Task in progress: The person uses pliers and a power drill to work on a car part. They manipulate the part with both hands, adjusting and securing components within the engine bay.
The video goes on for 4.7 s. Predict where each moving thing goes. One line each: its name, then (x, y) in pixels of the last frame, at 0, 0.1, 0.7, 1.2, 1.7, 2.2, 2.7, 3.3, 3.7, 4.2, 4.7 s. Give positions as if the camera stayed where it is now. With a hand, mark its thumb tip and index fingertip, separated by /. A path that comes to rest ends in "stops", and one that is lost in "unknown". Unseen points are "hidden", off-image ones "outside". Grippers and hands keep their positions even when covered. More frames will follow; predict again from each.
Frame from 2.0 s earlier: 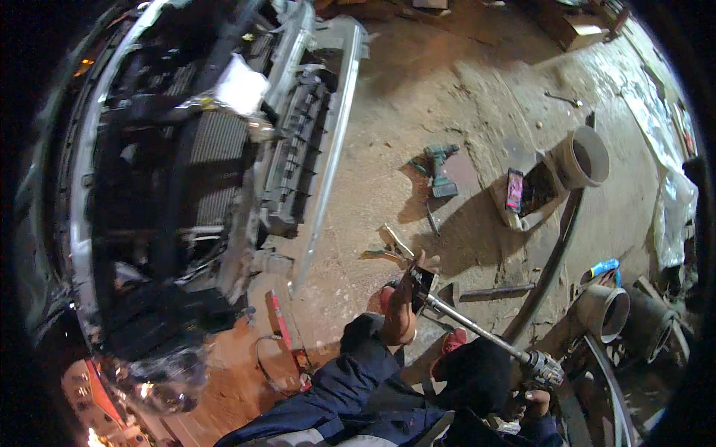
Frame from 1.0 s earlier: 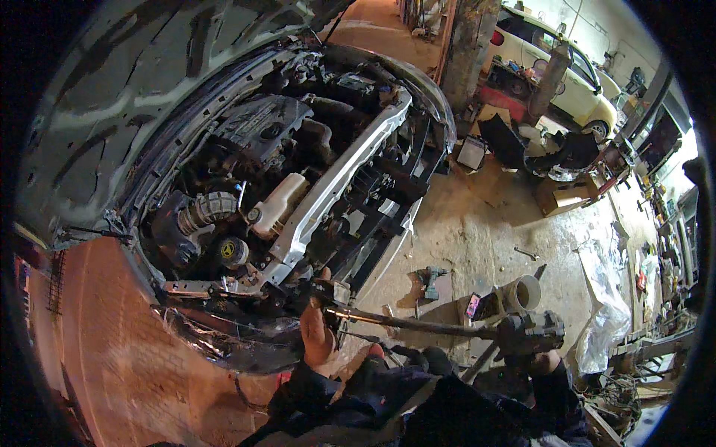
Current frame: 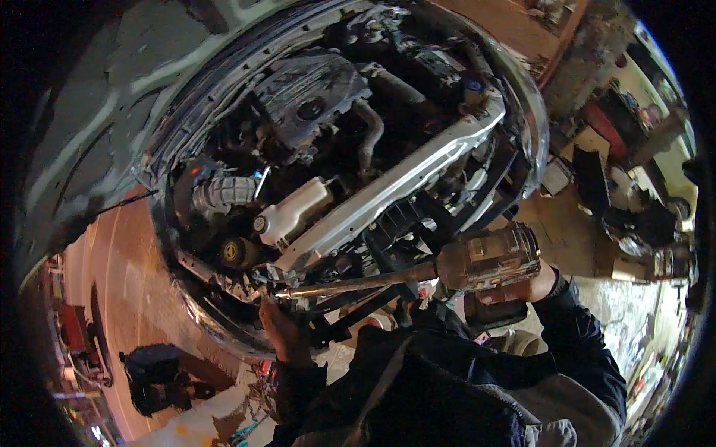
cordless impact wrench with long extension: (487, 263) (477, 255) (468, 165) (429, 134) (424, 144) stops
metal hood latch with spring: (304, 320) (303, 319) (291, 322) (304, 318) (309, 295) (367, 308) (383, 321) (394, 318) (404, 329) (408, 334) (412, 327)
left hand: (270, 298)/(262, 286) (266, 293)/(265, 281) (252, 316)/(267, 300) (270, 309)/(289, 294) (283, 284)/(299, 274) (372, 327)/(358, 281) (376, 299)/(388, 297) (388, 307)/(390, 291) (397, 318)/(404, 303) (395, 328)/(405, 316) (410, 326)/(416, 317)
right hand: (484, 302)/(466, 265) (480, 295)/(461, 257) (472, 161)/(459, 173) (431, 124)/(419, 130) (443, 137)/(446, 142) (384, 319)/(392, 292) (392, 333)/(394, 312) (408, 316)/(397, 303) (417, 312)/(399, 317) (414, 324)/(410, 314) (416, 323)/(412, 312)

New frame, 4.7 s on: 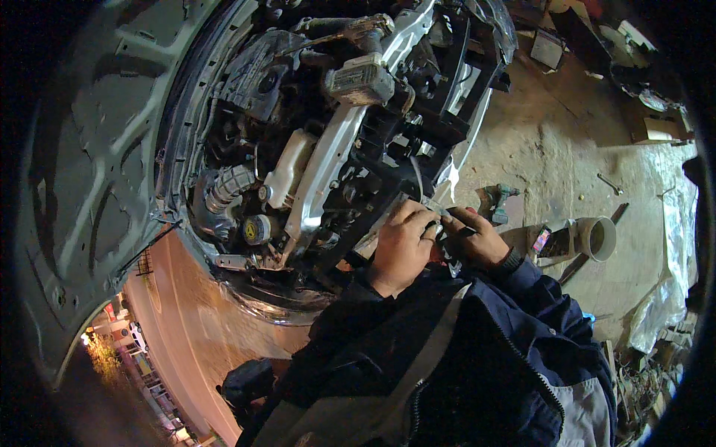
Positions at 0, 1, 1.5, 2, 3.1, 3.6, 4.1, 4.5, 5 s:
metal hood latch with spring: (441, 229) (463, 206) (377, 179) (366, 191) (399, 179) (395, 176) (389, 181) (382, 174) (378, 177)
left hand: (433, 227)/(436, 214) (379, 177)/(373, 163) (367, 195)/(362, 186) (357, 223)/(371, 205) (379, 190)/(394, 182) (378, 200)/(397, 186) (374, 207)/(392, 192) (380, 202)/(392, 186) (390, 205)/(398, 186)
right hand: (445, 224)/(440, 217) (469, 198)/(454, 202) (414, 183)/(402, 173) (400, 140)/(394, 146) (412, 165)/(418, 172) (410, 170)/(414, 175) (409, 163)/(408, 163) (403, 163)/(405, 162) (395, 172)/(396, 171)

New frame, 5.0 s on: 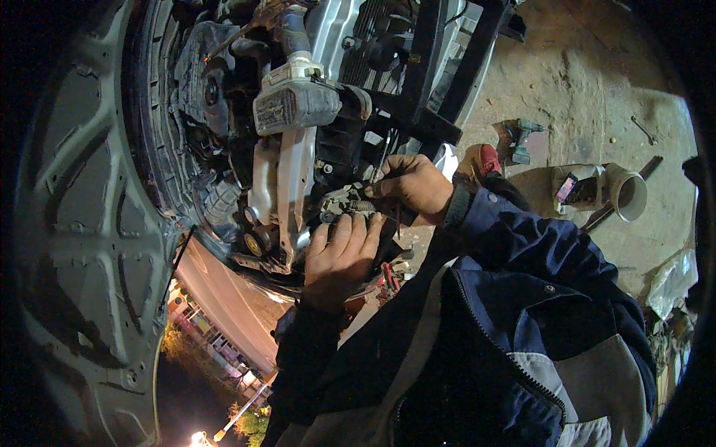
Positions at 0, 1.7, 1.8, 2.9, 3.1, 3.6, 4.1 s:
metal hood latch with spring: (349, 207) hidden hidden (324, 208) (321, 204) (324, 207) (333, 203)
thin hood release cable: (380, 163) hidden hidden (352, 182) (350, 180) (348, 178) (347, 173)
left hand: (366, 238)/(374, 214) (347, 187)/(338, 195) (349, 188)/(340, 196) (333, 240)/(338, 234) (328, 241)/(334, 232) (325, 242)/(335, 232) (327, 222)/(307, 215)
right hand: (370, 190)/(373, 184) (383, 164)/(371, 146) (376, 166)/(363, 146) (368, 189)/(365, 173) (369, 192)/(365, 174) (363, 191)/(359, 177) (363, 182)/(361, 166)

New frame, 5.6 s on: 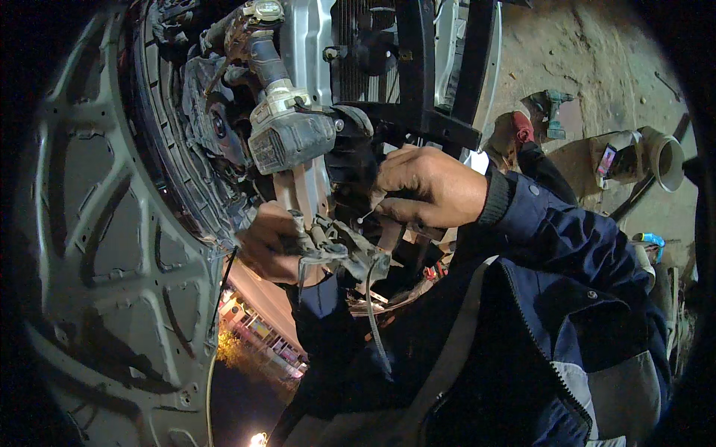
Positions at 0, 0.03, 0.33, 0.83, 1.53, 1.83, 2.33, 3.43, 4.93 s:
metal hood latch with spring: (333, 246) (334, 246) (328, 247) (332, 241) (338, 232) (339, 233) (349, 229) (343, 223) (367, 216)
thin hood release cable: (373, 203) (373, 205) (371, 204) (365, 203) (357, 209) hidden hidden hidden hidden
left hand: (280, 231)/(251, 225) (280, 229)/(249, 227) (242, 237)/(244, 218) (269, 229)/(256, 238) (374, 285)/(336, 259) (386, 283)/(349, 265) (380, 263)/(370, 255) (383, 260)/(367, 254) (399, 223)/(337, 197)
right hand: (386, 209)/(386, 199) (385, 208)/(385, 198) (383, 206)/(384, 197) (378, 206)/(381, 195) (375, 220)/(377, 204) (377, 223)/(379, 207) (383, 224)/(376, 206) (380, 211)/(375, 193) (397, 200)/(402, 193)

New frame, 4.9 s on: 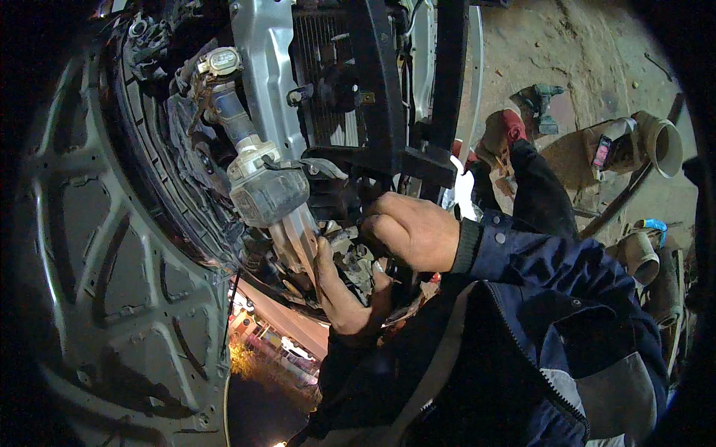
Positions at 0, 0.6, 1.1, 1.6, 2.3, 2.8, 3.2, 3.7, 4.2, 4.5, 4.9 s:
metal hood latch with spring: (350, 257) (334, 252) (329, 254) (336, 257) (343, 260) (341, 255) (339, 251) (339, 251) (339, 248) (343, 243) (344, 245)
left hand: (382, 261)/(320, 242) (360, 262)/(298, 240) (347, 265)/(296, 241) (361, 264)/(302, 242) (362, 254)/(307, 258) (363, 258)/(309, 251) (362, 261)/(305, 244) (366, 259)/(316, 251) (362, 259)/(308, 238) (365, 259)/(321, 232) (355, 265)/(334, 238)
right hand: (378, 238)/(383, 230) (375, 243)/(383, 233) (378, 246)/(378, 233) (371, 245)/(371, 234) (376, 247)/(380, 236) (375, 242)/(376, 229) (378, 240)/(378, 223) (376, 241)/(375, 224) (371, 232)/(368, 223) (371, 224)/(370, 213) (369, 224)/(369, 213)

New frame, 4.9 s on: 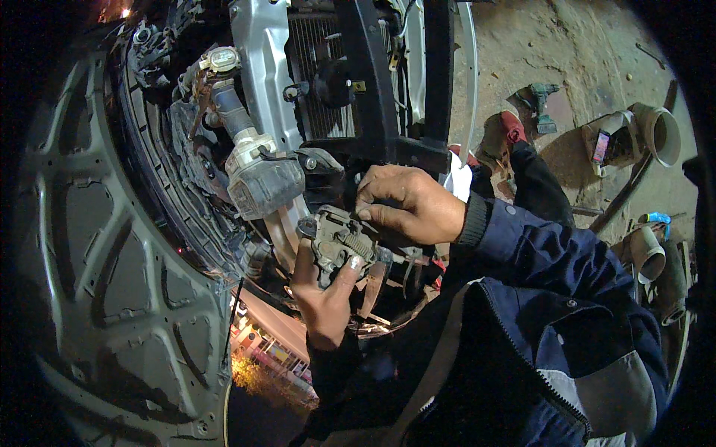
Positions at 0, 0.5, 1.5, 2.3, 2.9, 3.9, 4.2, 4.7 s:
metal hood latch with spring: (341, 240) (322, 230) (321, 243) (311, 238) (314, 229) (322, 237) (314, 245) (301, 255)
thin hood release cable: (356, 212) hidden hidden (339, 210) hidden (346, 206) (338, 212) (319, 218)
left hand: (353, 261)/(331, 234) (343, 245)/(301, 222) (340, 260)/(299, 229) (319, 258)/(271, 226) (311, 236)/(277, 210) (312, 241)/(286, 222) (310, 250)/(281, 232) (304, 268)/(266, 254)
right hand: (366, 217)/(365, 207) (367, 235)/(371, 224) (368, 223)/(359, 206) (349, 214)/(343, 197) (353, 213)/(344, 198) (353, 216)/(350, 199) (345, 217)/(338, 201) (325, 223)/(328, 210)

